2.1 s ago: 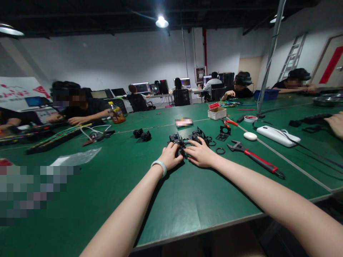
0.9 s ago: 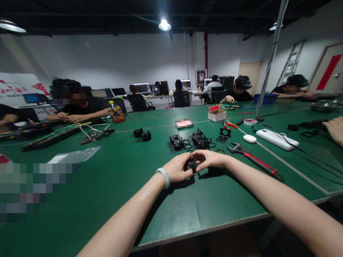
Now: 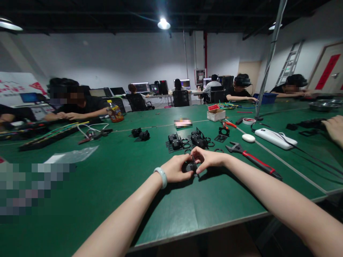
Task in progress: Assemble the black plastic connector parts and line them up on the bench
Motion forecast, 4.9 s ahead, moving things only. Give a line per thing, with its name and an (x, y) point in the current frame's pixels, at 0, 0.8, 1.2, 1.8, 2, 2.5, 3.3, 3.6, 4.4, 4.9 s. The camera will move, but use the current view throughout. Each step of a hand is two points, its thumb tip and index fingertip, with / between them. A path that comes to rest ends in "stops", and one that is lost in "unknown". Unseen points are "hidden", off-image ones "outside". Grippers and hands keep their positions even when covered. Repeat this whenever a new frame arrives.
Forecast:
black plastic connector body: (189, 166) (189, 166) (190, 165) (192, 163) (191, 163) (191, 166) (180, 160) (179, 160) (187, 162) (188, 163)
black square flange plate: (194, 166) (194, 165) (195, 164) (196, 163) (196, 164) (194, 166) (183, 159) (182, 159) (190, 162) (191, 162)
black plastic ring nut: hidden hidden hidden hidden hidden (188, 152) (188, 152) (190, 157) (192, 158) (196, 161)
left hand: (191, 173)/(194, 164) (193, 171)/(194, 161) (194, 170)/(194, 162) (194, 166)/(193, 163) (194, 166)/(193, 162) (200, 179)/(194, 153) (186, 167)/(184, 155) (186, 168)/(184, 154) (196, 170)/(192, 157) (197, 172)/(192, 157)
right hand: (199, 175)/(192, 157) (200, 175)/(193, 157) (200, 175)/(193, 158) (199, 175)/(193, 158) (198, 176)/(193, 158) (196, 176)/(189, 154) (195, 158)/(188, 154) (193, 162)/(189, 158) (195, 162)/(191, 157) (197, 164)/(194, 157)

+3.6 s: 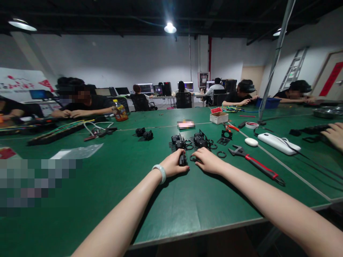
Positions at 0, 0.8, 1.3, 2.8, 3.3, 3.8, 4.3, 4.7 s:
black plastic connector body: (182, 160) (191, 163) (192, 164) stops
black square flange plate: (185, 159) (193, 163) (194, 163) hidden hidden hidden hidden hidden
black plastic ring nut: (193, 158) (196, 159) (199, 161) stops
left hand: (189, 168)/(187, 155) (199, 171)/(195, 158) (200, 172)/(195, 158) (203, 174)/(198, 160) stops
right hand: (196, 163)/(192, 158) (198, 163)/(194, 158) (200, 164)/(197, 158) (200, 168)/(198, 160) stops

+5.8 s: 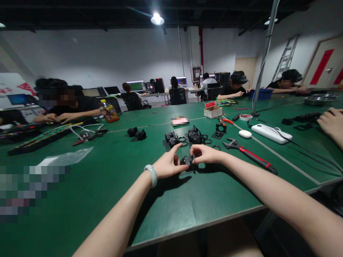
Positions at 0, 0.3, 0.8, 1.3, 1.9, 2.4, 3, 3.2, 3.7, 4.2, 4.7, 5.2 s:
left hand: (188, 167)/(184, 144) (190, 167)/(182, 145) (193, 170)/(187, 150) (196, 171)/(194, 156) (195, 169)/(192, 156) stops

